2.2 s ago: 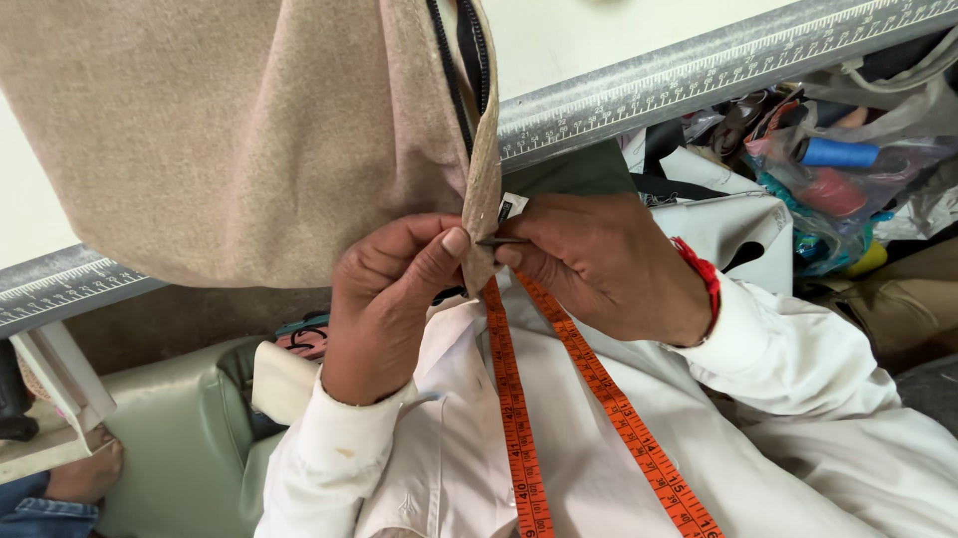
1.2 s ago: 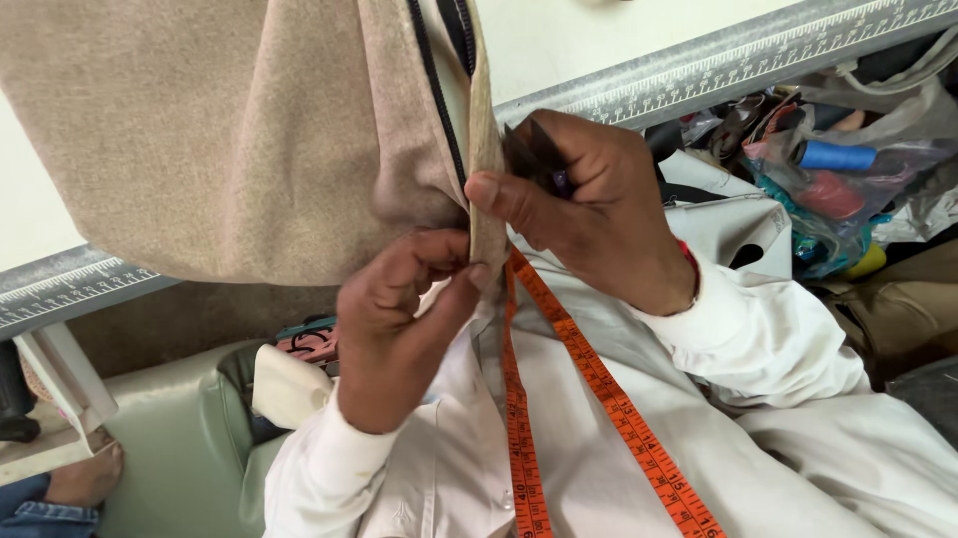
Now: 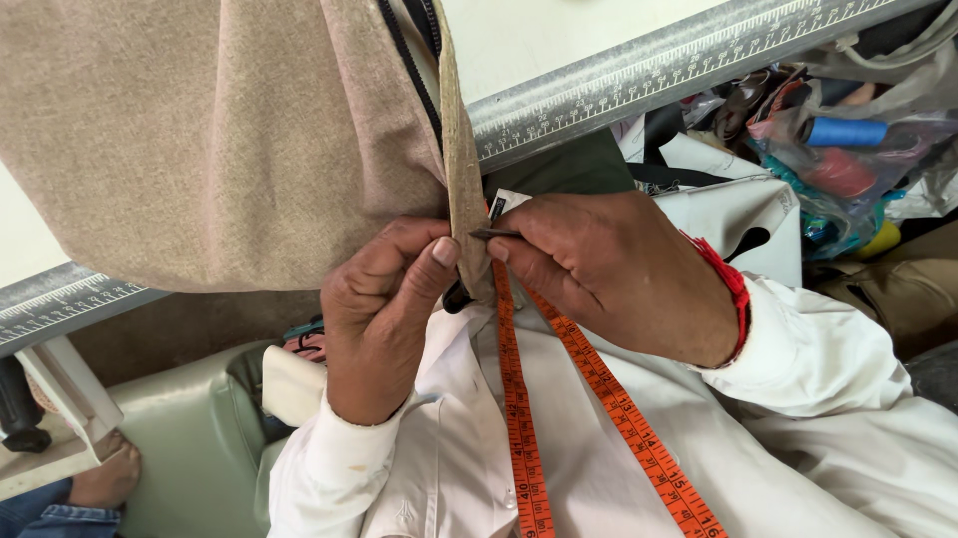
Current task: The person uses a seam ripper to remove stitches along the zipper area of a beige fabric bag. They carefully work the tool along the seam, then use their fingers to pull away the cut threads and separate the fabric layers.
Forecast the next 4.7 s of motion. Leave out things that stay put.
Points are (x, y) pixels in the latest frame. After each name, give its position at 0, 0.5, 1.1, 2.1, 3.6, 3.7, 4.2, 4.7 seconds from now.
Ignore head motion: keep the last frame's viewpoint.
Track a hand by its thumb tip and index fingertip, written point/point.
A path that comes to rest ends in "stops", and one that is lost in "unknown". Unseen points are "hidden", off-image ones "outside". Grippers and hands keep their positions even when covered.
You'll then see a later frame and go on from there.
beige zippered fabric bag: (247, 131) (245, 132) (265, 141) (245, 132) (246, 136) (247, 136) (243, 140) (241, 147)
black and purple thread snips: (500, 233) (495, 240) hidden (522, 146) (520, 238) (521, 238) (511, 242) (502, 242)
left hand: (449, 247)/(465, 242) (447, 250)/(461, 247) (508, 274)/(503, 253) (473, 292)/(474, 277) (450, 257)/(458, 233) (451, 256)/(459, 231) (447, 258)/(455, 242) (449, 256)/(466, 242)
right hand: (498, 255)/(505, 247) (499, 263)/(491, 235) (468, 279)/(471, 267) (443, 176)/(456, 60) (505, 262)/(507, 236) (506, 262)/(508, 237) (509, 268)/(501, 242) (505, 259)/(491, 240)

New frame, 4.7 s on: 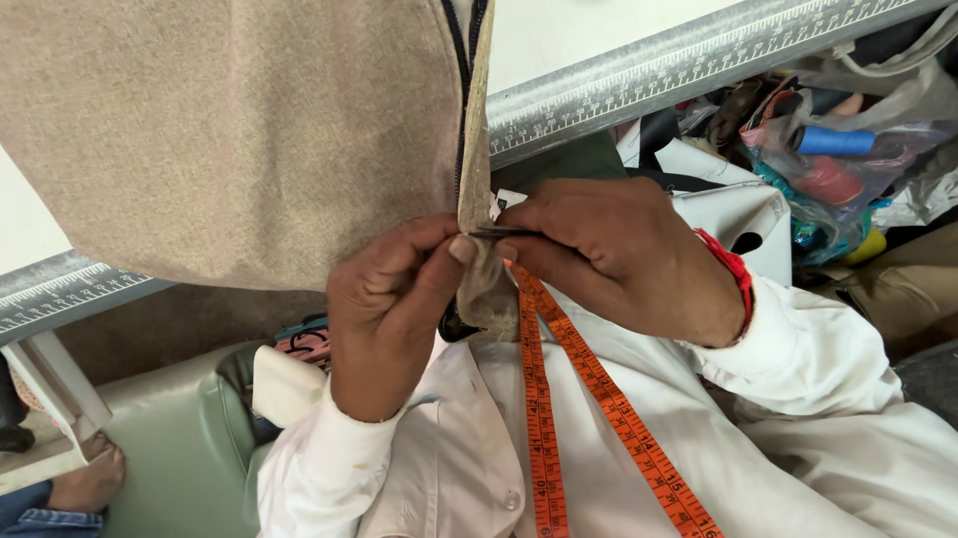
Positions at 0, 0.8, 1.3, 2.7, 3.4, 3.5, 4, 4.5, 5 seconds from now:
black and purple thread snips: (512, 233) (517, 227) (511, 226) (531, 183) (546, 178) (532, 226) (529, 234) stops
right hand: (515, 250)/(501, 231) (513, 250)/(508, 226) (511, 247)/(510, 221) (479, 217)/(519, 218) (545, 194)/(526, 194) (536, 243)/(524, 223) (526, 257)/(520, 243) stops

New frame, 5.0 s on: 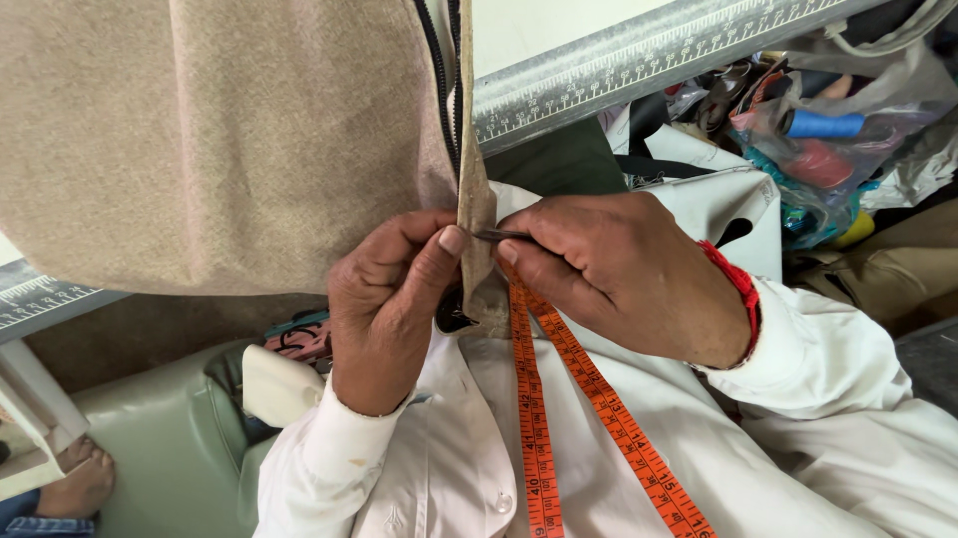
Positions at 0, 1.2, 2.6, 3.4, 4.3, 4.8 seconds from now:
beige zippered fabric bag: (232, 131) (233, 140) (238, 139) (253, 140) stops
black and purple thread snips: (509, 235) (506, 228) (530, 192) (526, 241) (513, 230) (512, 234)
left hand: (452, 236)/(467, 230) (453, 240)/(463, 233) (464, 253)/(470, 240) (471, 256)/(487, 241) (465, 253)/(480, 231) (464, 251)/(479, 229)
right hand: (510, 257)/(506, 243) (510, 250)/(513, 244) (481, 241)/(502, 222) (522, 262)/(528, 249) (510, 255)/(525, 244) (511, 258)/(525, 247)

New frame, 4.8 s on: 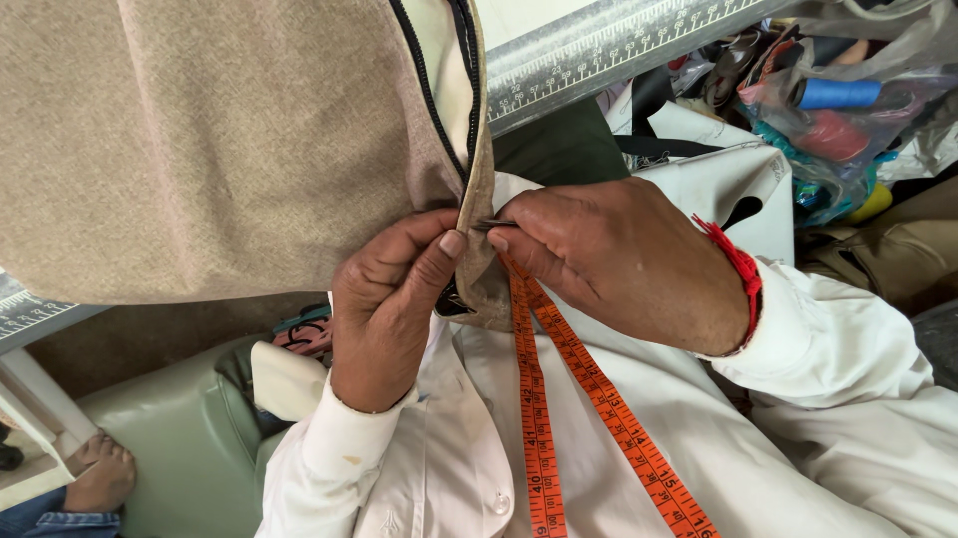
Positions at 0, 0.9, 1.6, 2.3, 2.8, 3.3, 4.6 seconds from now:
black and purple thread snips: (501, 223) (497, 217) (497, 219) (518, 181) (552, 130) (550, 94) (540, 224)
left hand: (454, 242)/(470, 218) (458, 242)/(466, 221) (458, 235)/(472, 223) (467, 240)/(476, 232) (488, 289)/(475, 225) (464, 292)/(473, 223) (451, 234)/(457, 203)
right hand: (500, 248)/(517, 236) (495, 246)/(523, 235) (488, 238)/(502, 225) (467, 216)/(515, 216) (457, 170)/(531, 156) (463, 106)/(520, 102) (518, 237)/(509, 210)

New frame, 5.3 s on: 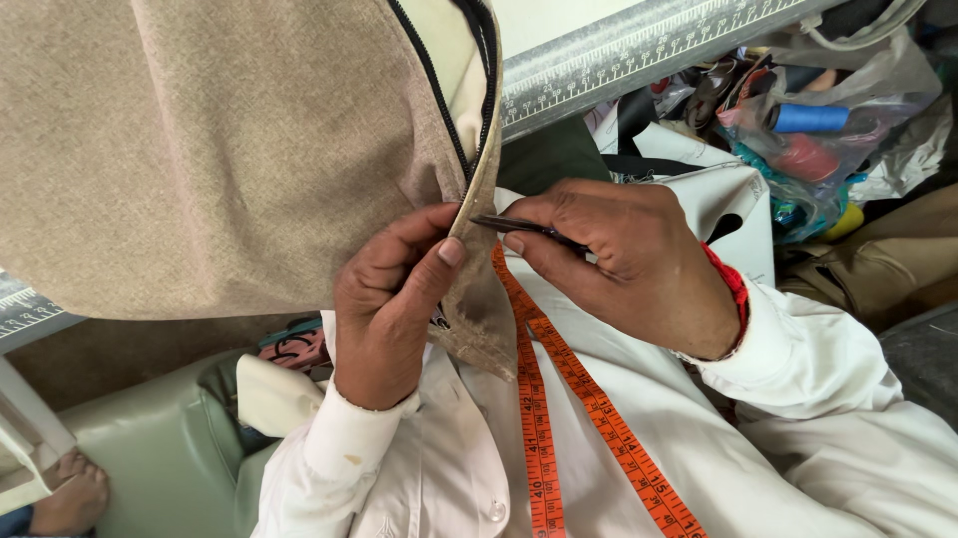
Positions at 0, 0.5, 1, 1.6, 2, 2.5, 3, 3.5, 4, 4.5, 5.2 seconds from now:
beige zippered fabric bag: (242, 149) (242, 151) (241, 149) (250, 149) (251, 154) (248, 156) (248, 159) (247, 163) (244, 165) (254, 170) (275, 166)
black and purple thread snips: (533, 230) (530, 228) (516, 227) (493, 210) (526, 173) (539, 176) (509, 255) (508, 250) (505, 251) (486, 225) (577, 178)
left hand: (450, 248)/(458, 213) (448, 250)/(456, 214) (448, 235)/(461, 218) (467, 235)/(473, 230) (482, 280)/(477, 263) (463, 281)/(474, 259) (456, 274)/(468, 257) (459, 276)/(471, 255) (460, 265)/(472, 255) (475, 248)/(481, 252) (419, 274)/(399, 242)
right hand: (516, 245)/(507, 218) (515, 243)/(504, 218) (512, 244)/(499, 218) (483, 232)/(497, 217) (471, 205)/(512, 201) (537, 205)/(533, 200) (511, 273)/(509, 255) (506, 273)/(508, 253) (501, 270)/(506, 252) (464, 251)/(481, 225) (507, 185)/(514, 113)

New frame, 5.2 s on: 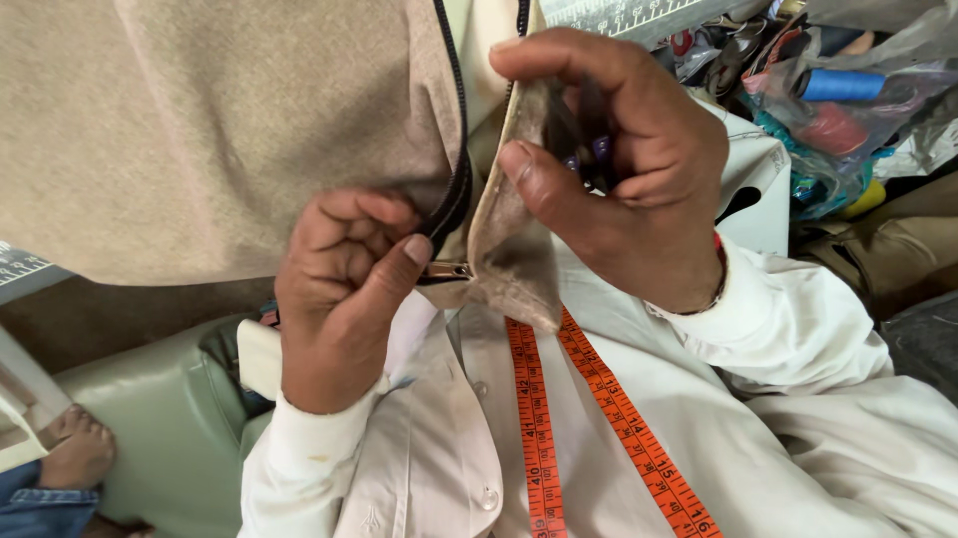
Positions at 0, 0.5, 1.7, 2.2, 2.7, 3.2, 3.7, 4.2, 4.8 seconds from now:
beige zippered fabric bag: (262, 127) (254, 129) (241, 126) (264, 104) (295, 103) (255, 89) (194, 74) (191, 59) (190, 69)
black and purple thread snips: (587, 142) (522, 154) (529, 147) (531, 268) (633, 173) (566, 165) (542, 172) (538, 172) outside
left hand: (418, 247)/(397, 212) (471, 271)/(468, 251) (466, 276)/(467, 265) (403, 95)/(371, 14) outside outside (414, 14)/(430, 26) (397, 19)/(414, 27) (403, 15)/(407, 26)
right hand: (511, 150)/(519, 69) (467, 166)/(454, 124) (471, 165)/(470, 132) (499, 287)/(476, 266) (585, 192)/(585, 145) (514, 179)/(512, 145) (499, 168)/(495, 128) (488, 196)/(491, 161) (421, 11)/(440, 11)

